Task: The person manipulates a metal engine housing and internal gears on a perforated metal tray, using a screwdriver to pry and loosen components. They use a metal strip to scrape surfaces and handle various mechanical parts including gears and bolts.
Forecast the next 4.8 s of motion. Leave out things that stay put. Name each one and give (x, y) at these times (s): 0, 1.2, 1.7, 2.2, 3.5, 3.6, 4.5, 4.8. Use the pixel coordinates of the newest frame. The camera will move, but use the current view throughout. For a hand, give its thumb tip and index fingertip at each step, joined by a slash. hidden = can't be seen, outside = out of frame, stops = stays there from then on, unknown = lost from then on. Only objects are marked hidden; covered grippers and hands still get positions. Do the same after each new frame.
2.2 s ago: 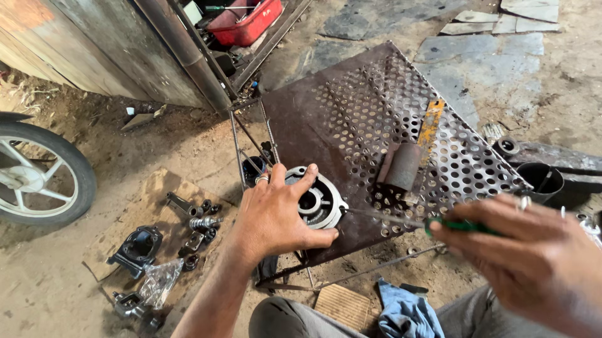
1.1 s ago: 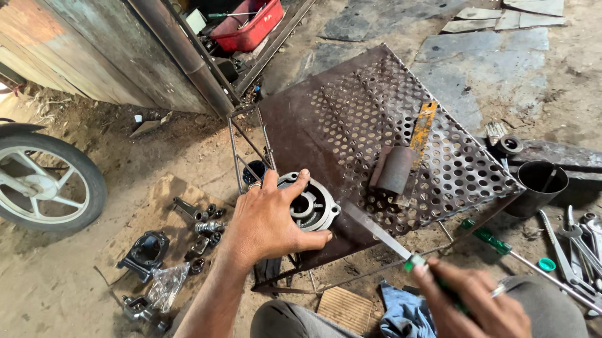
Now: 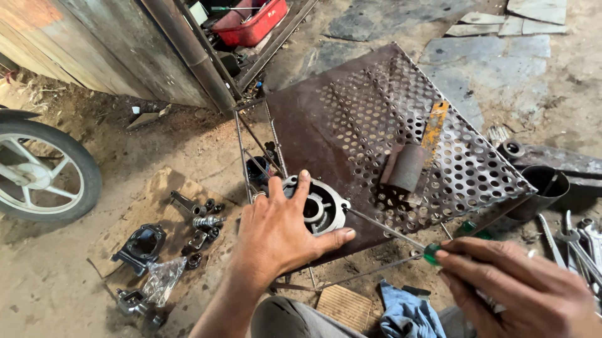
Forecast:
round metal engine housing: (311, 208) (300, 212) (305, 215) (305, 213) (311, 226) stops
green-handled flat screwdriver: (428, 252) hidden (342, 283) (391, 255) (469, 265) (471, 263) (401, 217) (380, 197)
left hand: (351, 236)/(301, 169) (334, 251)/(291, 179) (338, 244)/(287, 178) (337, 241)/(288, 182) (326, 276)/(276, 186) (330, 274)/(277, 192) (336, 267)/(280, 196) (333, 264)/(283, 197)
right hand: (451, 272)/(445, 254) (345, 229)/(361, 235) (344, 321)/(322, 307) (414, 296)/(408, 276) (527, 283)/(515, 275) (533, 273)/(509, 271) (429, 231)/(449, 207) (415, 200)/(409, 186)

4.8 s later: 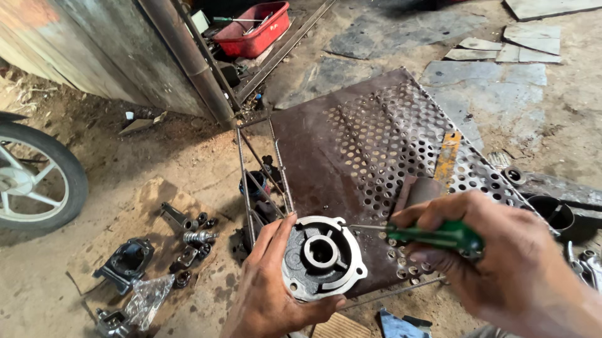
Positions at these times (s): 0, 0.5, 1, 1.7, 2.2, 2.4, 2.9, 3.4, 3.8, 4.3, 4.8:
round metal engine housing: (321, 254) (317, 252) (316, 251) (315, 255) (314, 260) (309, 265) (328, 260) (317, 257) (307, 249) (309, 252) (321, 254)
green-handled flat screwdriver: (395, 231) (423, 256) (407, 263) (387, 212) (469, 202) (513, 236) (500, 230) (490, 225) (425, 184) (380, 150) (399, 151)
left hand: (342, 299)/(288, 220) (335, 302)/(289, 216) (336, 302)/(290, 216) (326, 303)/(292, 211) (324, 311)/(281, 213) (321, 309)/(277, 221) (302, 260)/(289, 225) (327, 297)/(284, 222) (316, 300)/(274, 205) (326, 311)/(283, 207) (337, 311)/(292, 207)
right hand: (432, 237)/(427, 222) (455, 290)/(478, 273) (446, 299)/(452, 286) (393, 214)/(399, 187) (511, 224)/(526, 188) (495, 256)/(507, 239) (474, 268)/(486, 258) (469, 254)/(482, 249) (458, 196)/(483, 186) (404, 157)/(409, 140) (408, 232)/(446, 157)

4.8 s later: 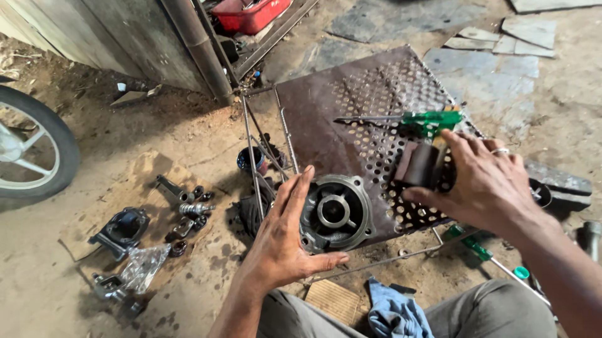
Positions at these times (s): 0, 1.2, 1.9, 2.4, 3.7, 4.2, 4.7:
rusty yellow metal strip: (439, 150) (457, 136) (508, 167) (546, 195) (465, 177) (483, 222) (480, 264)
left hand: (345, 264)/(306, 168) (349, 252)/(310, 167) (348, 251)/(309, 167) (334, 252)/(331, 162) (361, 252)/(335, 167) (355, 247)/(335, 165) (361, 246)/(333, 169)
right hand: (410, 199)/(448, 133) (465, 165)/(487, 148) (533, 174)/(511, 145) (510, 220)/(499, 204) (389, 184)/(391, 176) (397, 207)/(402, 194) (396, 218)/(408, 219)

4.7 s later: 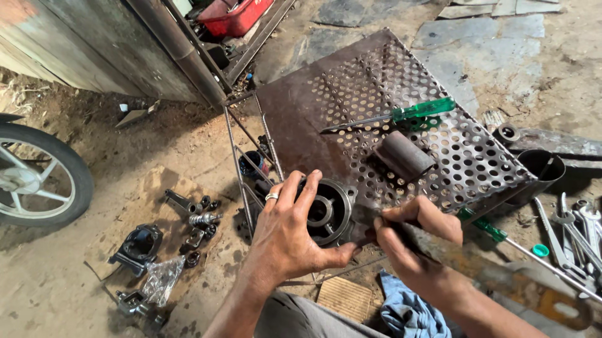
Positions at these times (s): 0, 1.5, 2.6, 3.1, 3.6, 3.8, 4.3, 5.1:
round metal engine housing: (318, 212) (316, 224) (321, 224) (320, 224) (317, 222) (317, 222) (316, 224) (315, 228)
rusty yellow metal strip: (466, 263) (452, 197) (460, 290) (467, 268) (439, 292) (430, 297) (422, 286) (459, 250)
left hand: (349, 251)/(313, 174) (344, 288)/(333, 176) (337, 267)/(317, 182) (341, 266)/(315, 182) (336, 265)/(312, 183) (338, 263)/(310, 181) (335, 265)/(308, 182) (333, 273)/(310, 189)
right hand: (381, 220)/(393, 219) (373, 196)/(375, 184) (379, 237)/(380, 228) (387, 227)/(384, 216) (381, 241)/(384, 232) (371, 248)/(376, 231) (370, 236)/(377, 222) (381, 214)/(382, 194)

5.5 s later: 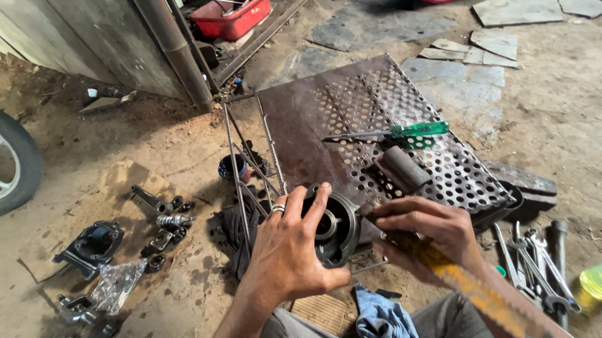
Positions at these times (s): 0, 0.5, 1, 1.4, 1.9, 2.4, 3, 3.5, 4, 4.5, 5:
round metal engine housing: (324, 225) (322, 227) (324, 219) (319, 212) stops
rusty yellow metal strip: (447, 270) (443, 262) (435, 263) (409, 292) (407, 291) (404, 295) (401, 293) (409, 287) (408, 285) (419, 283) (419, 278)
left hand: (340, 272)/(318, 188) (330, 274)/(323, 185) (326, 281)/(336, 171) (331, 269)/(298, 182) (345, 249)/(301, 172) (342, 248)/(301, 173) (341, 253)/(306, 174) (342, 252)/(309, 175) (340, 253)/(307, 177) (338, 258)/(309, 173) (338, 258)/(310, 177)
right hand: (380, 242)/(382, 225) (379, 232)/(374, 221) (381, 229)/(376, 220) (376, 263)/(372, 241) (378, 260)/(372, 238) (372, 255)/(370, 240) (366, 250)/(366, 236) (374, 248)/(370, 234) (375, 243)/(369, 231) (381, 244)/(371, 230) (374, 243)/(373, 231)

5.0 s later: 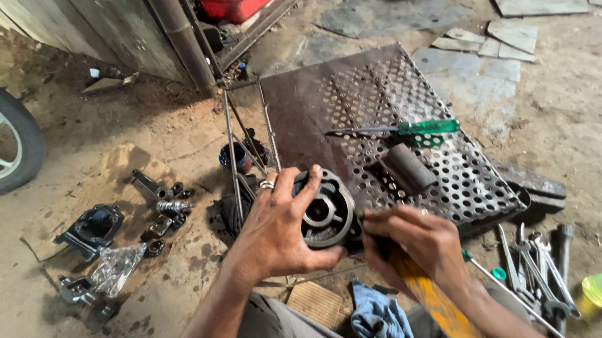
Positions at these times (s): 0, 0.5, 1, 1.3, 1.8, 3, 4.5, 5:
round metal engine housing: (318, 210) (317, 210) (316, 212) (318, 210) (317, 213) (320, 207) (349, 209) (356, 210)
rusty yellow metal strip: (417, 280) (420, 282) (417, 278) (417, 281) (418, 281) (420, 287) (437, 253) (452, 235)
left hand: (336, 255)/(311, 171) (328, 259)/(319, 173) (323, 262)/(320, 174) (323, 260)/(321, 174) (323, 263)/(323, 175) (344, 252)/(310, 170) (362, 258)/(363, 172) (374, 258)/(372, 170)
right hand: (373, 242)/(372, 229) (371, 234)/(369, 226) (376, 242)/(372, 227) (378, 239)/(371, 226) (377, 242)/(371, 226) (382, 232)/(371, 217) (396, 218)/(392, 202) (413, 213)/(413, 196)

